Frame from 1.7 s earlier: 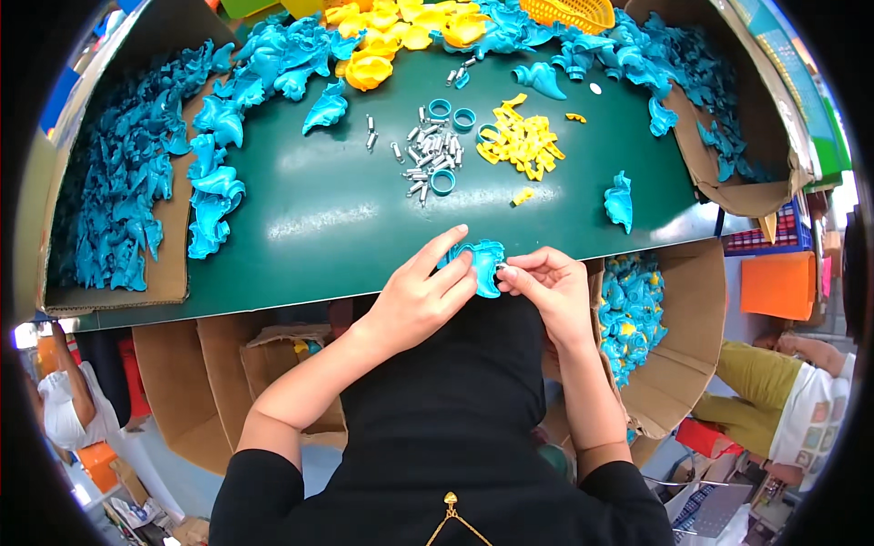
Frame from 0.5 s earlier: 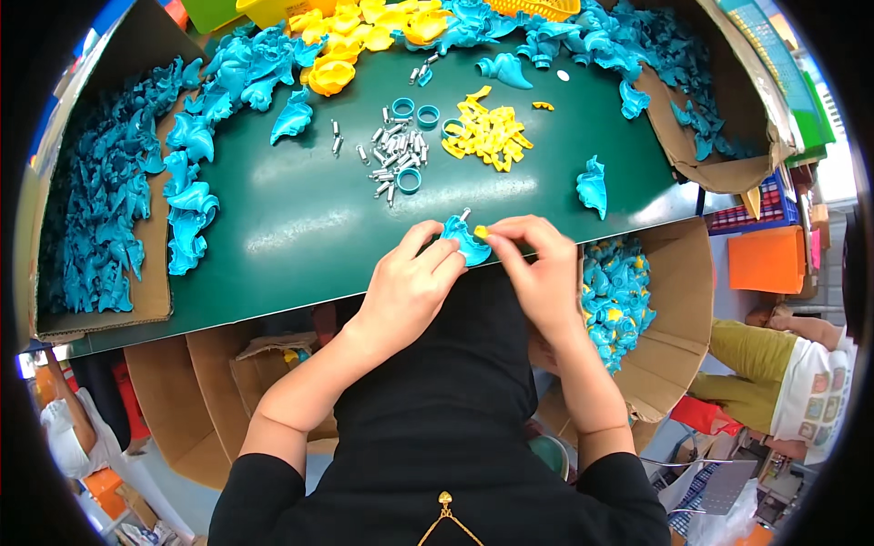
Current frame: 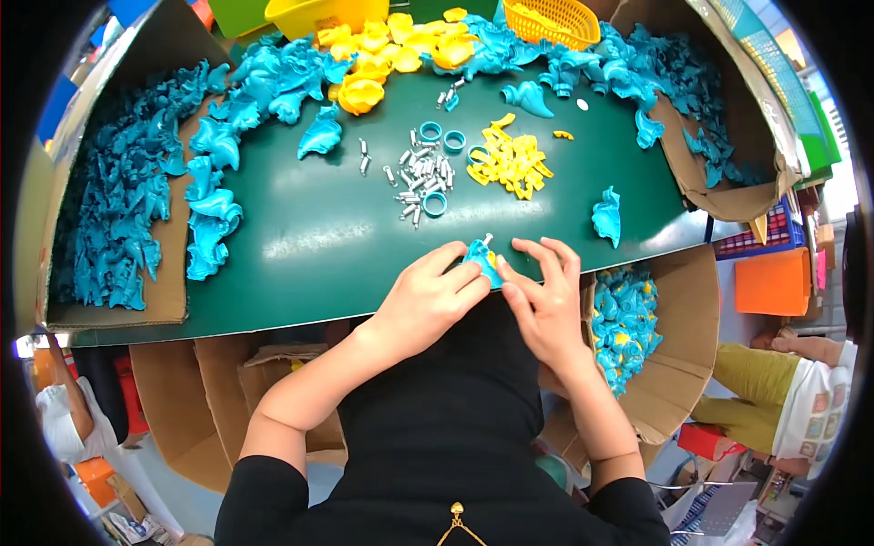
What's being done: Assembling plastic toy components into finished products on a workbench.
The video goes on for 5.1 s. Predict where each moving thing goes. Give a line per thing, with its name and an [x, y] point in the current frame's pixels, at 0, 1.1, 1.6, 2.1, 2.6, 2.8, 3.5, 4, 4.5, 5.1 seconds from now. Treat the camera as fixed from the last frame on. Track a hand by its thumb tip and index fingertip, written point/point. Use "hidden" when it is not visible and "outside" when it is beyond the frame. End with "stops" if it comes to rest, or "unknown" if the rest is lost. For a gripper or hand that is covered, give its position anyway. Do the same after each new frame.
blue toy shell half: [479, 262] [464, 268] [459, 269] [492, 251] [470, 260] [466, 256] [462, 253] [490, 255] [478, 249] [469, 241]
small metal spring: [488, 239] [493, 277] [487, 277] [492, 272] [497, 267] [496, 267] [494, 267] [515, 271] hidden hidden
small yellow toothed insert: [492, 258] [474, 289] [467, 290] [472, 284] [477, 279] [476, 278] [473, 278] [498, 280] [494, 280] [502, 297]
curved yellow toy panel: hidden hidden hidden hidden [490, 101] [500, 103] [513, 128] [539, 235] [494, 244] [488, 247]
curved yellow toy panel: [453, 49] [456, 63] [461, 84] [471, 83] stops
left hand: [469, 290]/[478, 279] [456, 301]/[462, 287] [454, 299]/[455, 289] [495, 279]/[488, 272] [465, 293]/[462, 282] [463, 289]/[463, 279] [459, 286]/[465, 269] [474, 292]/[488, 270] [462, 288]/[486, 269] [470, 288]/[483, 270]
right hand: [504, 287]/[498, 268] [468, 57]/[469, 44] [480, 98]/[470, 88] [260, 315]/[249, 301] [463, 90]/[464, 85] [502, 99]/[516, 95] [522, 133]/[511, 113] [532, 237]/[533, 227] [500, 247]/[503, 238] [494, 261]/[502, 242]

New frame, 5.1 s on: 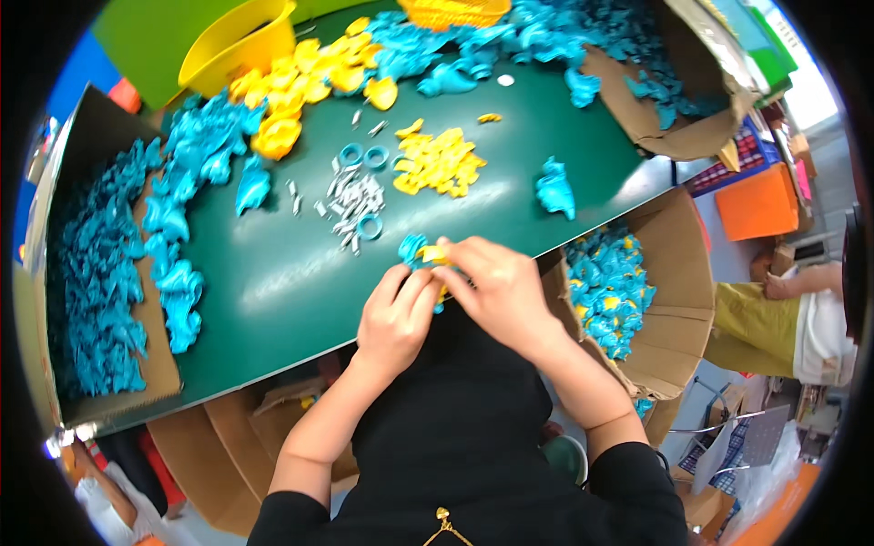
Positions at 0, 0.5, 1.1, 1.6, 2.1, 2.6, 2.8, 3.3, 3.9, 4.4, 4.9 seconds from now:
blue toy shell half: [417, 253] [452, 329] [434, 284] [407, 300] [407, 298] [411, 302] [407, 292] [437, 227] [404, 263] hidden hidden
small metal spring: hidden [457, 286] [393, 269] [405, 312] [387, 286] [411, 288] [429, 275] [468, 198] [423, 243] hidden hidden
small yellow toothed insert: [460, 301] [469, 315] [422, 258] [412, 282] [399, 292] [387, 300] [403, 285] [402, 273] [400, 259] hidden hidden
curved yellow toy panel: [434, 254] [426, 310] [419, 304] [425, 324] [426, 303] [437, 288] hidden hidden hidden hidden hidden
blue toy shell half: [554, 188] [524, 200] [491, 213] [440, 286] [447, 293] [414, 276] [404, 279] [433, 202] [400, 250] hidden hidden
blue plastic ring: [369, 227] [369, 227] [369, 227] [369, 227] [369, 227] [369, 227] [369, 227] [407, 265] hidden hidden hidden
blue toy shell half: [251, 186] [251, 186] [251, 186] [251, 186] [251, 186] [251, 186] [251, 186] [251, 186] [251, 186] [255, 183] [275, 254]
left hand: [429, 298]/[436, 278] [401, 284]/[456, 291] [382, 289]/[422, 253] [419, 330]/[400, 250] [397, 307]/[397, 251] [402, 313]/[393, 283] [398, 296]/[388, 268] [421, 277]/[399, 251] [393, 272]/[388, 253] [277, 199]/[247, 177] [293, 293]/[284, 279]
right hand: [443, 267]/[446, 247] [503, 179]/[497, 175] [487, 244]/[492, 190] [437, 318]/[438, 259] [426, 330]/[421, 268] [439, 319]/[434, 266] [420, 302]/[409, 258] [452, 221]/[440, 193] [405, 263]/[397, 244] [605, 273]/[603, 265] [439, 167]/[444, 162]

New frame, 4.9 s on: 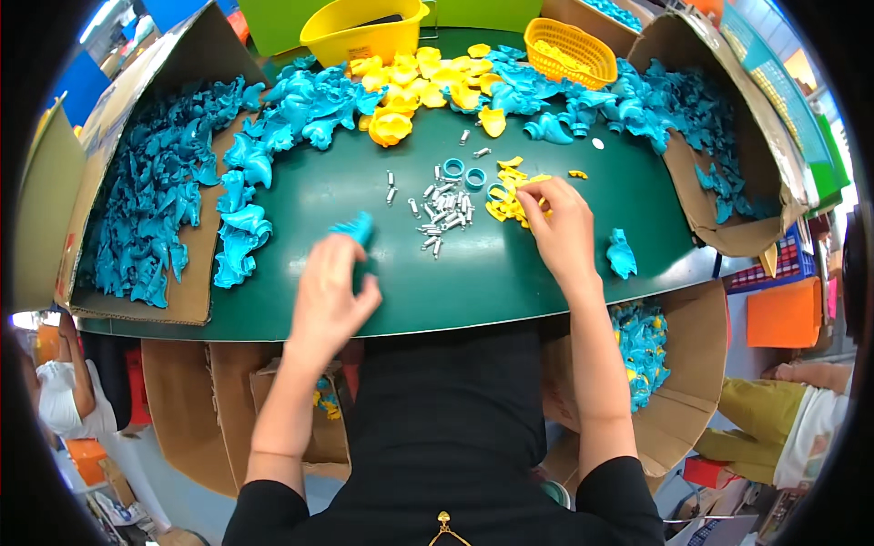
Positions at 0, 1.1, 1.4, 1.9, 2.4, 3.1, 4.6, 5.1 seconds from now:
blue toy shell half: [355, 229] [443, 279] [439, 279] [441, 302] [440, 309] [441, 311] [459, 287] [452, 282]
small yellow toothed insert: hidden [458, 277] [454, 276] [456, 308] [457, 321] [457, 324] [470, 308] [470, 310]
small metal spring: hidden hidden hidden hidden [483, 284] [469, 304] [490, 295] [493, 298]
curved yellow toy panel: [492, 121] [492, 121] [492, 121] [492, 121] [492, 121] [492, 121] [481, 222] [461, 273]
left hand: [355, 271]/[355, 255] [447, 312]/[455, 298] [442, 316]/[453, 299] [450, 329]/[443, 315] [440, 337]/[440, 312] [440, 337]/[442, 313] [448, 317]/[459, 301] [450, 315]/[459, 301]
right hand: [524, 203]/[529, 199] [469, 287]/[471, 281] [483, 303]/[467, 280] [483, 216]/[492, 216] [485, 284]/[482, 278] [472, 301]/[470, 304] [491, 214]/[493, 202] [477, 274]/[480, 270]

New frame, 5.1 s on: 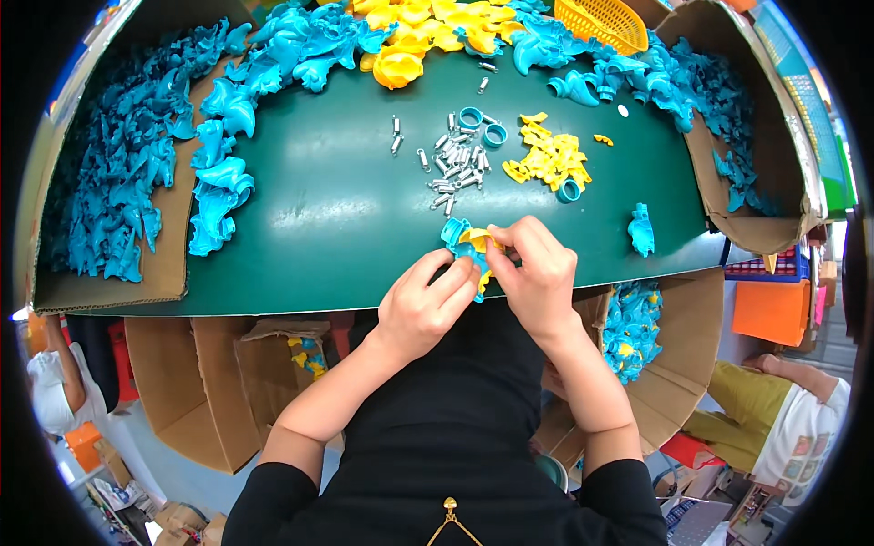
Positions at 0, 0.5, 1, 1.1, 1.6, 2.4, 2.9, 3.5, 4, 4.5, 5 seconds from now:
blue toy shell half: [640, 229] [640, 229] [644, 227] [640, 227] [622, 204] [521, 275] [515, 280] [495, 276] [507, 267] [526, 99] [560, 109]
blue toy shell half: [464, 247] [485, 266] [517, 321] [518, 311] [507, 277] [481, 278] [481, 284] [474, 278] [474, 289] [515, 107] [551, 116]
small yellow toothed insert: [483, 280] [504, 282] [534, 303] [532, 286] [499, 258] [491, 262] [492, 267] [473, 258] [445, 271] [533, 99] hidden
small metal spring: [510, 268] [514, 271] [518, 275] [511, 265] [482, 273] [480, 293] [485, 298] [472, 282] [461, 264] hidden hidden
curved yellow toy panel: [477, 239] [491, 244] [497, 304] [500, 301] [514, 302] [494, 309] [494, 315] [493, 304] [507, 282] hidden hidden
blue plastic ring: [493, 135] [493, 135] [493, 135] [493, 135] [493, 135] [493, 135] [493, 135] [493, 135] [493, 135] [500, 136] [535, 137]
left hand: [460, 284]/[472, 269] [478, 307]/[473, 268] [480, 278]/[522, 279] [480, 279]/[519, 268] [504, 311]/[499, 228] [495, 326]/[485, 226] [496, 331]/[487, 226] [479, 305]/[473, 216] [443, 284]/[455, 242] [480, 271]/[469, 234] [310, 194]/[294, 159]
right hand: [493, 240]/[498, 237] [506, 256]/[505, 230] [637, 251]/[644, 230] [651, 233]/[644, 221] [609, 207]/[634, 196] [496, 307]/[519, 246] [498, 310]/[517, 250] [472, 321]/[493, 245] [495, 317]/[513, 263] [509, 119]/[518, 92] [551, 136]/[562, 106]

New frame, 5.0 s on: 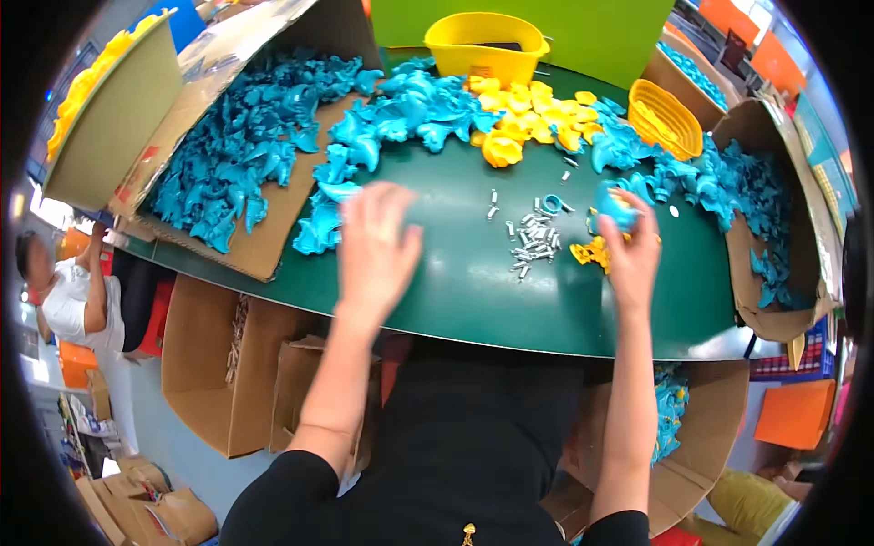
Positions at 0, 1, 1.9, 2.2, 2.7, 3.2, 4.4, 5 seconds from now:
blue toy shell half: [339, 195] [518, 315] [548, 329] [548, 329] [557, 325] [561, 321] [558, 318] [546, 324]
small metal spring: hidden [549, 247] [574, 333] [567, 333] [568, 308] [568, 299] [569, 300] [565, 309]
small yellow toothed insert: hidden hidden hidden hidden hidden [610, 287] [570, 318] [557, 331]
left hand: [411, 233]/[407, 200] [500, 301]/[484, 303] [527, 351]/[543, 334] [523, 353]/[543, 337] [532, 346]/[549, 329] [542, 345]/[551, 329] [546, 345]/[550, 330] [524, 348]/[534, 337]
right hand: [611, 226]/[623, 201] [561, 253]/[568, 251] [580, 331]/[574, 329] [572, 327]/[570, 334] [588, 260]/[594, 260] [604, 301]/[605, 278] [575, 328]/[579, 320] [587, 209]/[589, 195]

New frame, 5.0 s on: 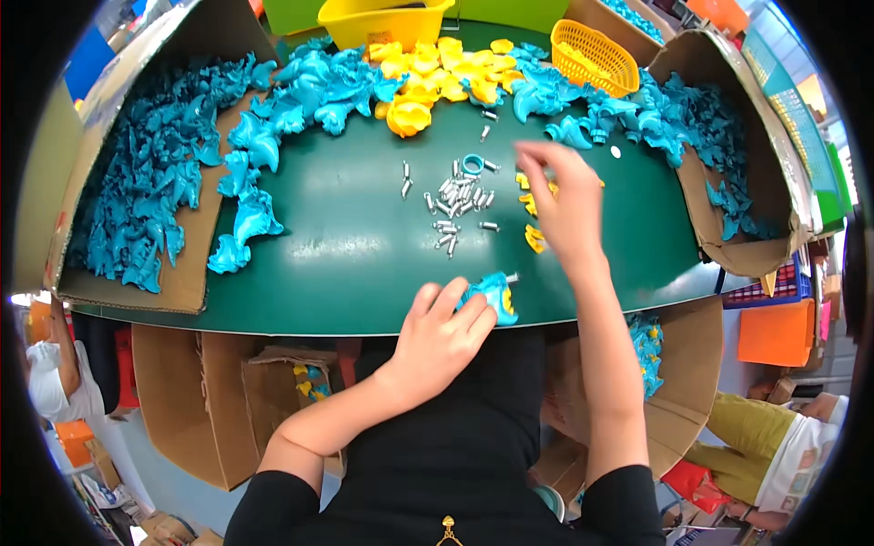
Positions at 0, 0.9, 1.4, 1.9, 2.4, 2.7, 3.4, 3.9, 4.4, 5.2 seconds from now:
blue toy shell half: [492, 298] [487, 294] [479, 284] [475, 283] [478, 286] [478, 285] [481, 343] [488, 320] [463, 285] [464, 299]
small metal spring: [512, 277] [514, 317] hidden hidden hidden hidden hidden [466, 282] [448, 300] [463, 314]
small yellow toothed insert: [507, 302] [496, 320] [496, 316] [490, 318] [497, 316] [496, 316] [505, 345] [491, 292] [458, 271] [474, 285]
curved yellow toy panel: hidden [425, 113] [494, 283] [490, 284] [496, 284] [494, 282] [470, 316] [464, 320] [472, 311] [474, 328]
blue toy shell half: [568, 132] [568, 132] [568, 132] [568, 132] [568, 132] [568, 132] [568, 132] [586, 152] [524, 261] [495, 295]
left hand: [475, 325]/[482, 313] [469, 329]/[484, 310] [473, 324]/[483, 309] [472, 322]/[480, 310] [475, 323]/[480, 316] [474, 322]/[478, 315] [444, 288]/[495, 315] [450, 295]/[487, 280] [461, 323]/[453, 239] [470, 340]/[469, 250]
right hand: [520, 168]/[520, 152] [435, 122]/[425, 105] [501, 288]/[505, 279] [500, 289]/[509, 286] [507, 290]/[516, 286] [499, 288]/[512, 290] [506, 299]/[498, 286] [583, 166]/[582, 144] [515, 277]/[527, 221] [475, 329]/[495, 269]

